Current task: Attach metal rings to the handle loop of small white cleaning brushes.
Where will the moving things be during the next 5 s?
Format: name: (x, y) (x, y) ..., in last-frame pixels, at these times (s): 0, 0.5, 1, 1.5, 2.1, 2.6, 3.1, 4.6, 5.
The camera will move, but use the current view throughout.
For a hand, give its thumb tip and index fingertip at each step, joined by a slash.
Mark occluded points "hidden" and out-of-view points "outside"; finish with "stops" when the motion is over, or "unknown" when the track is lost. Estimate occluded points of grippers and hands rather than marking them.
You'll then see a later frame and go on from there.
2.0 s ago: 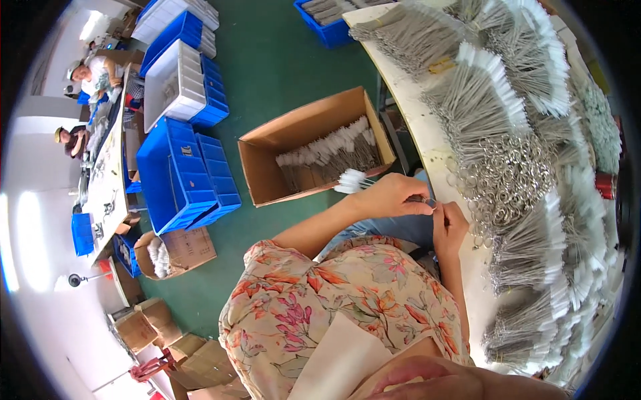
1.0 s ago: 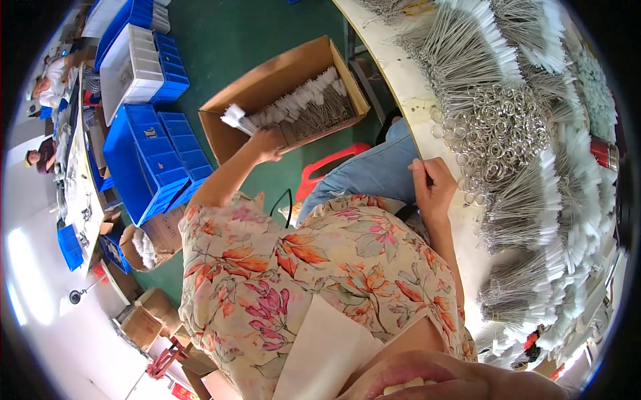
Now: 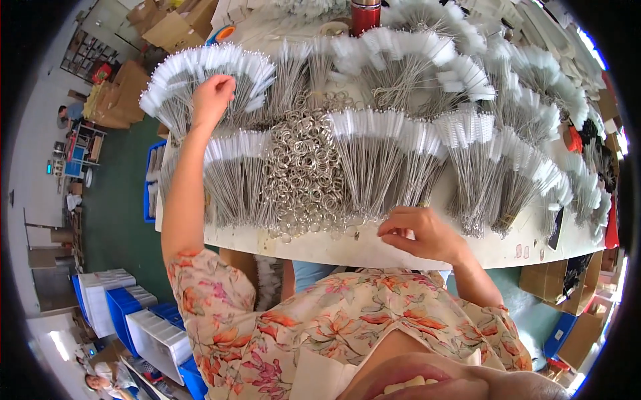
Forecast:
bunch of white cleaning brushes: hidden hidden hidden hidden (469, 64) (526, 60) (538, 87) (406, 236) (493, 225)
small white cleaning brush: hidden hidden hidden (136, 82) (258, 168) (316, 206) (307, 210) hidden hidden
left hand: (237, 82)/(235, 83) (247, 63)/(249, 65) (201, 78)/(203, 90) (154, 75)/(157, 73) (257, 182)/(277, 170) (312, 223)/(327, 226) (306, 226)/(323, 234) (392, 247)/(393, 212) (332, 160)/(330, 150)
right hand: (390, 240)/(386, 235) (388, 71)/(390, 70) (396, 64)/(400, 64) (489, 7)/(492, 11) (491, 88)/(492, 85) (541, 75)/(546, 77) (538, 99)/(542, 102) (396, 232)/(393, 232) (431, 229)/(434, 226)

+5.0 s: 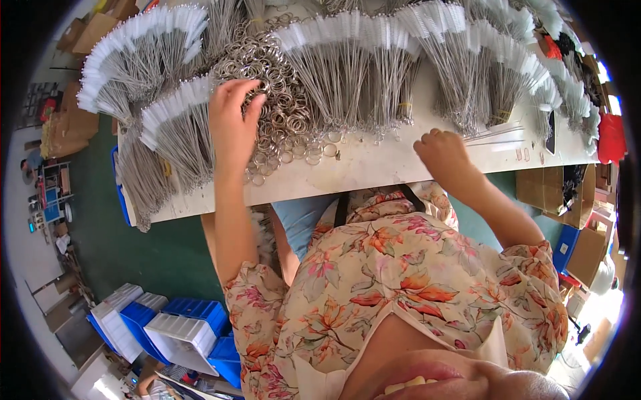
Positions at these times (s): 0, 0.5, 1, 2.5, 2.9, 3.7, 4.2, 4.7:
bunch of white cleaning brushes: (486, 138) (348, 132) (419, 115) (321, 156) (323, 157) (387, 158) stops
metal ring: (256, 90) (305, 114) (308, 149) (308, 146) (303, 144) (320, 172) (330, 189) (330, 189)
bunch of white cleaning brushes: hidden hidden hidden hidden hidden hidden (403, 6) (468, 50)
left hand: (269, 101)/(262, 89) (292, 110)/(295, 108) (310, 154)/(308, 128) (304, 150)/(303, 127) (299, 149)/(302, 124) (184, 128)/(183, 130) (117, 158)/(116, 158) (127, 182)/(126, 191)
right hand: (417, 153)/(420, 149) (343, 128)/(337, 125) (350, 167)/(342, 158) (329, 152)/(323, 149) (330, 156)/(323, 156) (350, 49)/(363, 45) (401, 13)/(394, 18) (465, 65)/(470, 67)

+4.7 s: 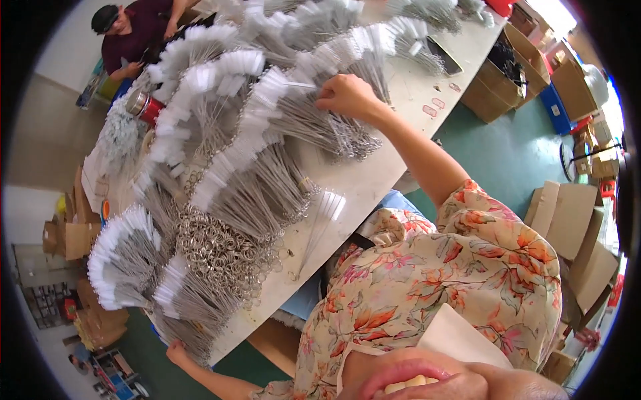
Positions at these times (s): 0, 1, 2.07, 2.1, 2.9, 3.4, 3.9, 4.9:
bunch of white cleaning brushes: (320, 226) (320, 226) hidden hidden (322, 222) (283, 271) (274, 270) (262, 276)
metal ring: (296, 277) (296, 277) (296, 277) (296, 277) (291, 269) (260, 283) (239, 274) (226, 289)
bunch of white cleaning brushes: (312, 88) (425, 18) (276, 229) (270, 242) (369, 187) (316, 227) hidden hidden
left hand: (177, 340)/(179, 347) (163, 331)/(165, 318) (261, 245)/(183, 236) (277, 248)/(204, 224) (294, 272)/(291, 274) (263, 283)/(258, 274) (251, 277)/(232, 265) (217, 283)/(218, 271)
right hand: (319, 103)/(327, 98) (417, 27)/(419, 31) (268, 212)/(271, 221) (269, 224)/(272, 230) (343, 227)/(337, 226) (288, 276)/(285, 276) (247, 266)/(251, 269) (246, 277)/(244, 278)

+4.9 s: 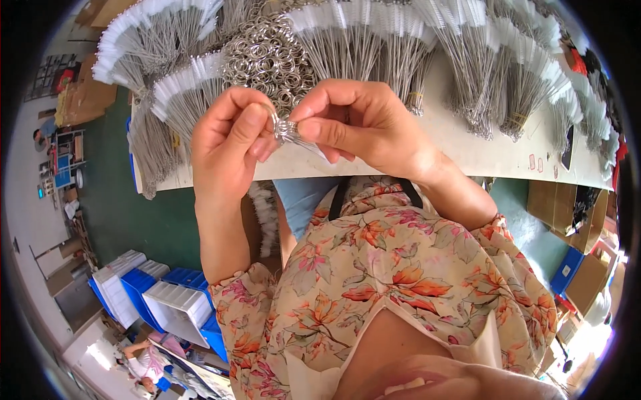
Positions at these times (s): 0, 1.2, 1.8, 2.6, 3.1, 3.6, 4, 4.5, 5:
bunch of white cleaning brushes: (306, 143) (262, 248) hidden hidden hidden hidden hidden hidden hidden
bunch of white cleaning brushes: hidden hidden hidden hidden hidden outside hidden (547, 25) hidden
few thin white brushes: hidden hidden hidden hidden outside outside outside (121, 69) hidden
left hand: (257, 108)/(270, 96) (280, 235)/(280, 236) (136, 161)/(134, 156) (170, 37)/(167, 40) outside/(215, 4) (205, 4)/(203, 8) outside (129, 99)/(147, 98) (311, 12)/outside
right hand: (308, 130)/(299, 130) (328, 165)/(329, 163) (339, 122)/(335, 115) outside unknown

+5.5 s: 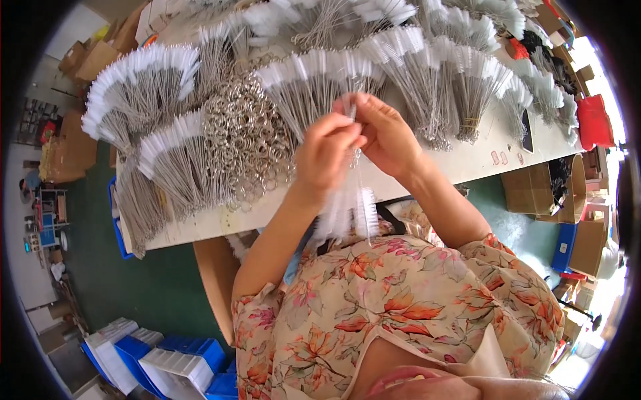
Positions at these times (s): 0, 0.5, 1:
bunch of white cleaning brushes: (351, 195) (433, 163) (428, 159)
left hand: (355, 136)/(359, 124) (346, 191)/(344, 178) (275, 114)/(271, 111)
right hand: (370, 96)/(352, 99) (378, 181)/(377, 180) (369, 175)/(370, 174)

